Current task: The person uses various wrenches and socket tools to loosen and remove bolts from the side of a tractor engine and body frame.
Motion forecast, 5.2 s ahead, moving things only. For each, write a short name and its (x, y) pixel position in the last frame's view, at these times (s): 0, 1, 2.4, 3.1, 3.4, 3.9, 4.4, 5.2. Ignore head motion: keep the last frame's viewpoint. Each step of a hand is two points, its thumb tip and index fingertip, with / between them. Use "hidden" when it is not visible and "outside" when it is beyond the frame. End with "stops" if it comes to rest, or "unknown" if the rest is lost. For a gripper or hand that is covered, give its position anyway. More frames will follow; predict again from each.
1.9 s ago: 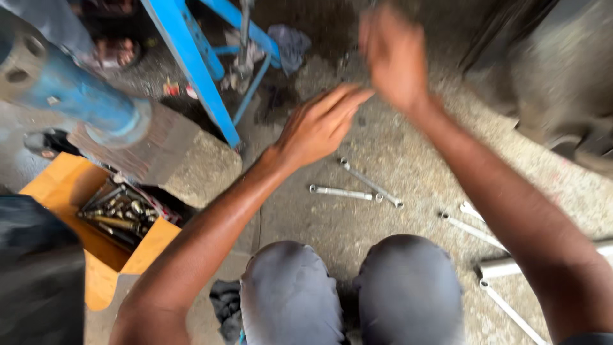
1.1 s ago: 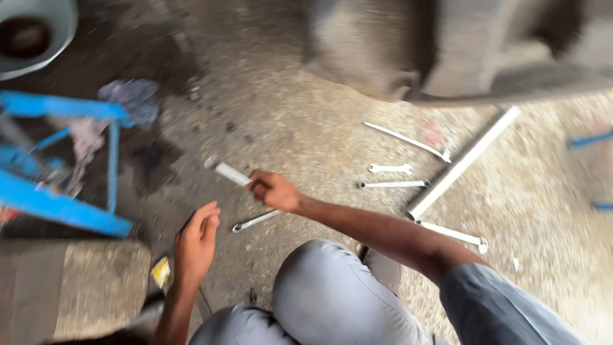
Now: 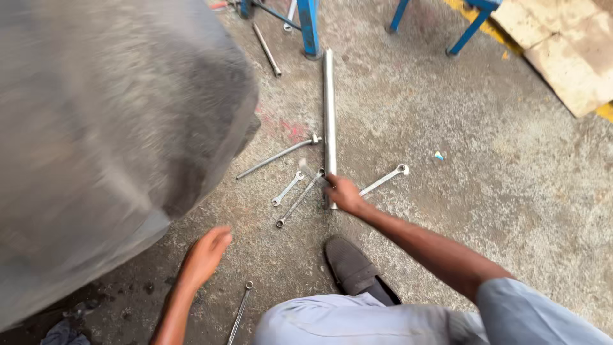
steel ring spanner: (318, 178) (417, 164) hidden (430, 191) (430, 191) (430, 191) hidden hidden
sliding T-handle bar with bent end: (278, 157) (292, 100) (272, 107) (285, 167) (300, 195) (264, 295) (271, 301) outside
steel socket extension bar: (267, 50) (267, 50) (286, 66) (299, 108) (331, 155) (314, 269) (259, 302) (194, 338)
small steel socket: hidden (229, 26) hidden hidden hidden hidden hidden outside
left hand: (228, 237)/(228, 228) (301, 99)/(293, 93) (280, 62)/(273, 60) (311, 121)/(302, 125) (336, 169)/(323, 174) (318, 290)/(308, 284) (276, 325)/(269, 319) outside
right hand: (325, 187)/(325, 179) (412, 141)/(420, 129) (360, 80)/(369, 70) (361, 97)/(363, 80) (380, 167)/(386, 145) (436, 254)/(447, 235) (267, 262)/(261, 271) (170, 337)/(176, 334)

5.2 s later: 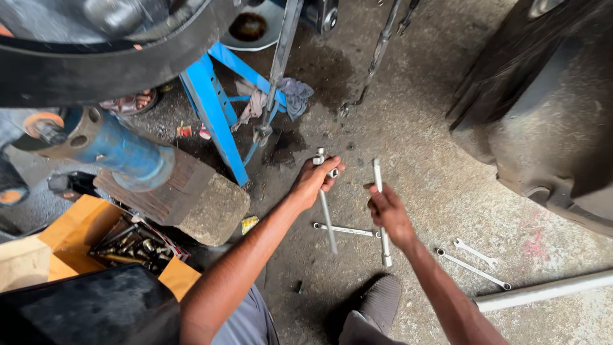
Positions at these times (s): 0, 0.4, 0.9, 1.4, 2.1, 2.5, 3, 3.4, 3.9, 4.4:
sliding T-handle bar with bent end: (325, 206) (314, 220) (319, 246) (324, 236) hidden hidden (327, 232) (332, 232) (344, 214) (341, 197)
steel socket extension bar: (382, 211) (398, 177) (377, 200) (403, 172) (365, 181) (368, 194) (412, 183) (419, 174) (438, 159) (427, 181)
small steel socket: (333, 172) (331, 176) hidden hidden hidden hidden hidden (334, 166) (325, 157) (317, 149)
left hand: (337, 161)/(341, 165) (345, 175)/(340, 181) (367, 193)/(357, 203) (360, 185)/(354, 188) (359, 190)/(354, 195) (358, 188)/(351, 197) (352, 173)/(349, 163) (351, 166)/(346, 153) (350, 170)/(349, 149) (310, 136)/(321, 144)
right hand: (373, 188)/(364, 190) (401, 157)/(397, 181) (346, 187)/(363, 204) (390, 151)/(393, 175) (337, 174)/(352, 191) (334, 191)/(356, 202) (439, 166)/(420, 189) (451, 153)/(425, 176) (404, 134)/(388, 141) (386, 167)/(378, 176)

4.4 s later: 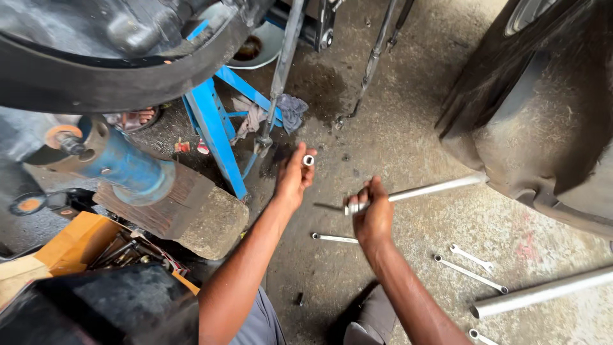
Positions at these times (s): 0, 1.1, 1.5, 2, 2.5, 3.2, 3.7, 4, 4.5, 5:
sliding T-handle bar with bent end: (333, 208) (377, 272) (405, 268) (596, 257) outside hidden outside outside outside (570, 187)
steel socket extension bar: (417, 192) (345, 191) (366, 185) outside hidden hidden hidden outside outside hidden
small steel socket: (308, 160) (296, 143) (305, 104) outside hidden hidden hidden hidden hidden hidden
left hand: (302, 147)/(313, 155) (284, 124)/(295, 140) (328, 124)/(343, 138) outside unknown
right hand: (377, 178)/(369, 186) (363, 208)/(345, 200) (436, 219)/(385, 202) outside unknown

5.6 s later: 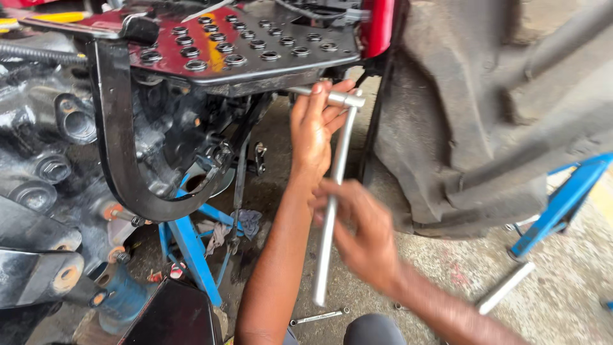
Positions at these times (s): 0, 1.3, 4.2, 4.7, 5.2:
sliding T-handle bar with bent end: (332, 199) (342, 161) hidden (372, 164) (324, 163)
steel socket extension bar: (314, 93) (331, 100) hidden (307, 99) (291, 119)
right hand: (338, 207)/(337, 169) (341, 176)/(348, 148) unknown

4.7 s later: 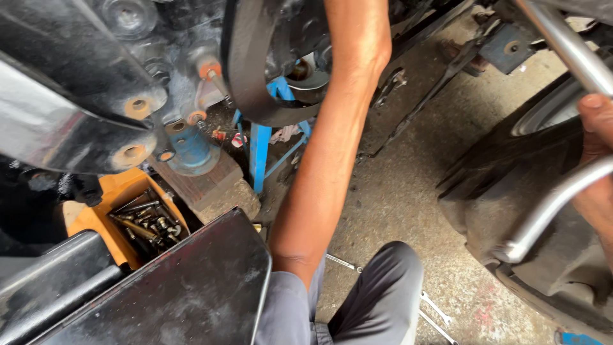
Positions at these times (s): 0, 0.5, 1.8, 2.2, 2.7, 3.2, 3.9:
sliding T-handle bar with bent end: (570, 188) (562, 165) (560, 162) outside (503, 163) (542, 181) (519, 221)
steel socket extension bar: (560, 40) (573, 65) (581, 82) (550, 88) (525, 64) (551, 93) hidden
right hand: (582, 133)/(585, 119) (597, 119)/outside outside outside/(576, 176) (559, 171)/(539, 123) outside/(584, 130) (578, 168)/(525, 158)

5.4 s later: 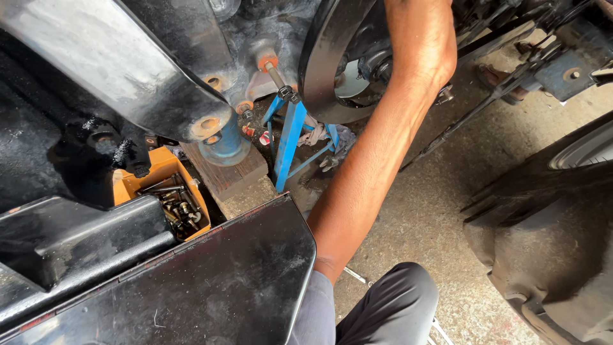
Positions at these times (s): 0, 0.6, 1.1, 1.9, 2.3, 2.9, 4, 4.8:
left hand: outside/(442, 1) outside outside outside outside outside outside outside
right hand: (612, 79)/(562, 101) outside (555, 225)/(516, 236) unknown

